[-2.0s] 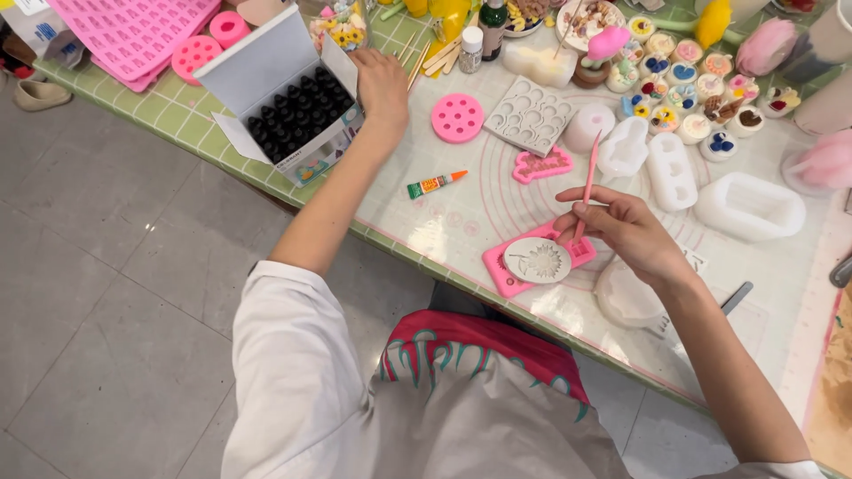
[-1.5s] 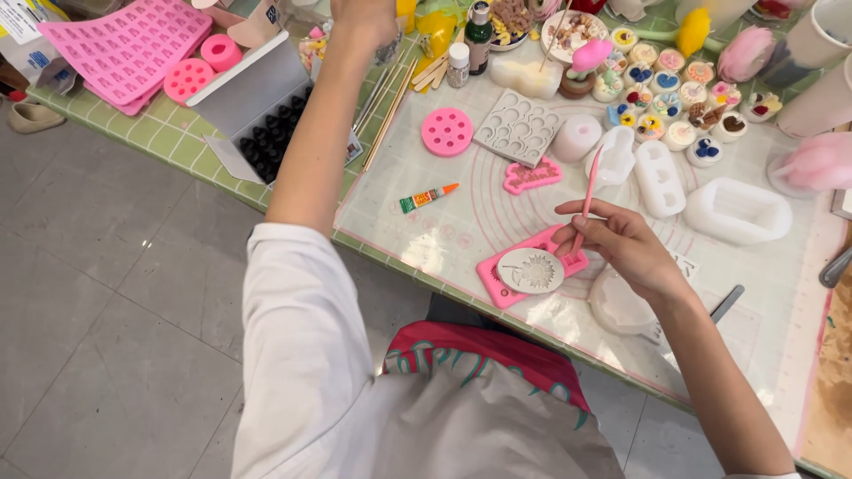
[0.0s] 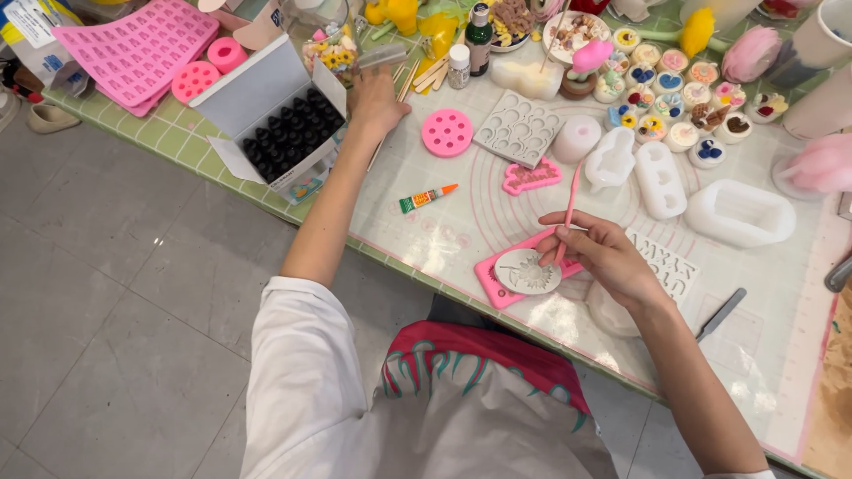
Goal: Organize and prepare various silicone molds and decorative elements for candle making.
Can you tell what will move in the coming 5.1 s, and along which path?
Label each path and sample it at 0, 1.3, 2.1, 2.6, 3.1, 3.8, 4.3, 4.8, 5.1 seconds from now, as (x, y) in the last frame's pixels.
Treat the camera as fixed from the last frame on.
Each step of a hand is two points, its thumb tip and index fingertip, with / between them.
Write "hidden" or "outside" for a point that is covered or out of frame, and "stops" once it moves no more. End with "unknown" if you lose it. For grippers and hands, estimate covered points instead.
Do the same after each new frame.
pink sculpting tool: (568, 213) (571, 219) (586, 222) (641, 226) (689, 261) (734, 301) (661, 308) (594, 216) (586, 213)
small glue tube: (427, 198) (427, 198) (427, 198) (402, 126) (396, 108) stops
pink rectangular mold: (524, 267) (524, 267) (524, 267) (524, 267) (550, 266) (428, 195) stops
oval sunflower mold: (527, 271) (527, 271) (527, 271) (527, 271) (534, 279) (420, 205) (477, 227) stops
round white faceted mold: (614, 306) (614, 306) (614, 306) (614, 306) (614, 306) (614, 306) (619, 317) (558, 248) (552, 242)
bunch of wooden skewers: (399, 88) (396, 67) (377, 109) stops
left hand: (408, 112)/(386, 64) (381, 95)/(378, 72) (422, 131)/(425, 128) (420, 141)/(404, 118) (531, 311)/(546, 244) (439, 222)/(411, 183) (506, 226)/(488, 179) (531, 192)/(521, 163) (518, 185)/(506, 158)
right hand: (561, 229)/(540, 224) (563, 235)/(541, 228) (578, 241)/(555, 235) (625, 249)/(602, 237) (672, 278)/(650, 262) (722, 315)/(692, 330) (587, 343)/(640, 294) (529, 275)/(578, 223) (526, 273)/(574, 220)

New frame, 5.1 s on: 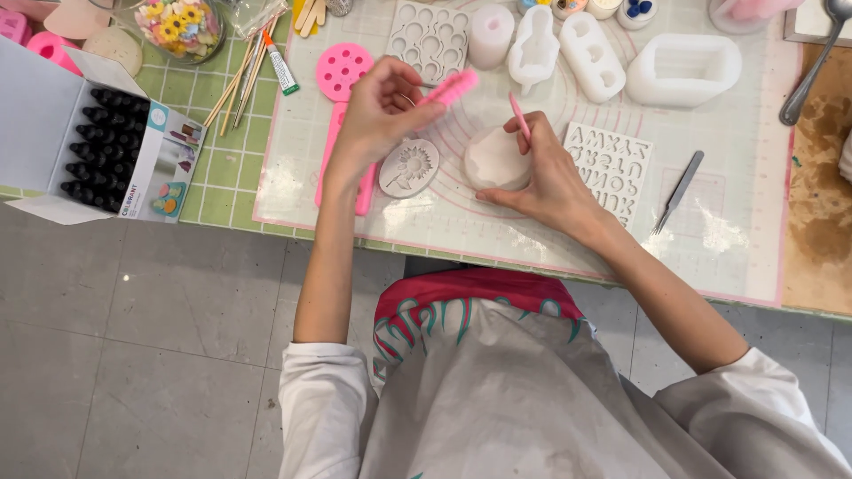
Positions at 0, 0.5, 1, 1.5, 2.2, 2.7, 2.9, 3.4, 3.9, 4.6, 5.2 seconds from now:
pink sculpting tool: (520, 117) (489, 98) (727, 131) (461, 115) (245, 128) stops
round white faceted mold: (495, 160) (467, 119) (466, 126) stops
pink Happy Birthday mold: (449, 90) (427, 88) (535, 124) (522, 145) stops
white alphabet mold: (607, 173) (607, 173) (607, 173) (596, 182) (613, 178) (447, 156) (263, 140) (285, 146) (300, 167) stops
metal tweezers: (679, 190) (679, 190) (679, 190) (679, 190) (679, 190) (679, 190) (679, 190) (720, 177) (635, 197) hidden hidden
left hand: (443, 110)/(421, 85) (424, 114)/(397, 77) (556, 148)/(534, 119) (444, 156)/(453, 150) (408, 153)/(399, 128) (428, 166)/(406, 127) (255, 146)/(250, 129) (283, 157)/(255, 137) (274, 109)/(280, 78) (217, 108)/(216, 104) (400, 51)/(397, 38)
right hand: (481, 200)/(512, 128) (456, 168)/(491, 86) (706, 130)/(671, 144) (570, 180)/(590, 127) (638, 160)/(656, 137) (615, 172)/(612, 144) (682, 162)/(682, 156) (686, 181)/(710, 187) (651, 185)/(645, 183) (664, 179)/(664, 165) (814, 220)/(819, 211)

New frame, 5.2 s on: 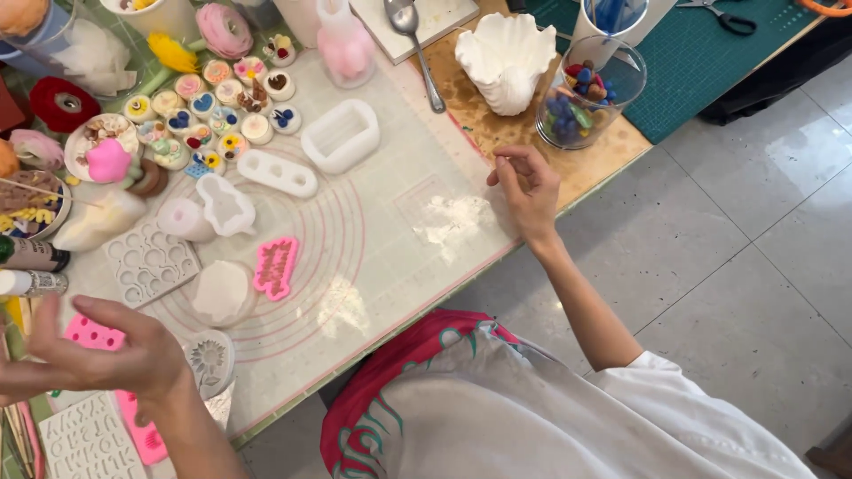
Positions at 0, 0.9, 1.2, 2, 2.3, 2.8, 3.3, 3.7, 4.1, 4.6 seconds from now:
left hand: (79, 302)/(62, 300) (140, 274)/(122, 268) (160, 270)/(142, 265) (188, 273)/(174, 262) (200, 273)/(186, 260) (200, 271)/(189, 260) (202, 269)/(189, 256) (205, 274)/(189, 261) (154, 277)/(130, 268) (10, 342)/outside
right hand: (501, 161)/(498, 154) (511, 167)/(507, 162) (510, 180)/(508, 172) (502, 177)/(499, 173) (500, 176)/(496, 172) (500, 178)/(497, 174) (502, 179)/(500, 177) (502, 179)/(501, 178) (510, 180)/(509, 181) (503, 172)/(501, 174)

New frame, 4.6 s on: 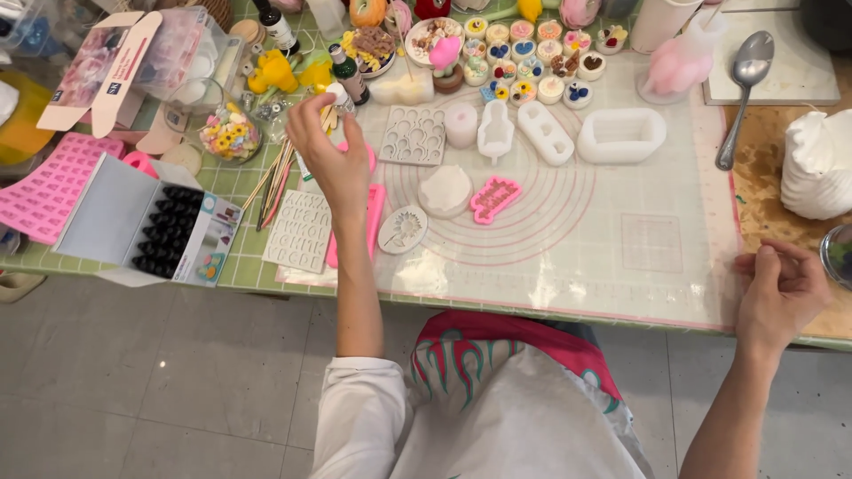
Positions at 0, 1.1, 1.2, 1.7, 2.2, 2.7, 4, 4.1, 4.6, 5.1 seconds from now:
cream candle mold with wick stick: (401, 87) (415, 85) (415, 82) (404, 63) (415, 84) (416, 70) stops
large white oblong mold: (622, 136) (622, 136) (622, 136) (622, 136) (622, 136) (622, 136) (577, 198) (577, 200) (582, 192) (583, 189)
left hand: (351, 119)/(332, 101) (428, 106)/(419, 72) (427, 102)/(417, 68) (417, 87)/(402, 52) (426, 104)/(418, 70) (402, 128)/(385, 96) (550, 201)/(559, 164) (552, 193)/(562, 167) (563, 174)/(564, 169) (565, 172)/(565, 172)
right hand: (766, 252)/(762, 253) (768, 257)/(764, 255) (766, 258)/(763, 259) (756, 258)/(753, 254) (761, 257)/(758, 258) (638, 199)/(689, 125) (580, 221)/(605, 147) (578, 224)/(603, 147) (586, 219)/(613, 143) (590, 215)/(619, 135)

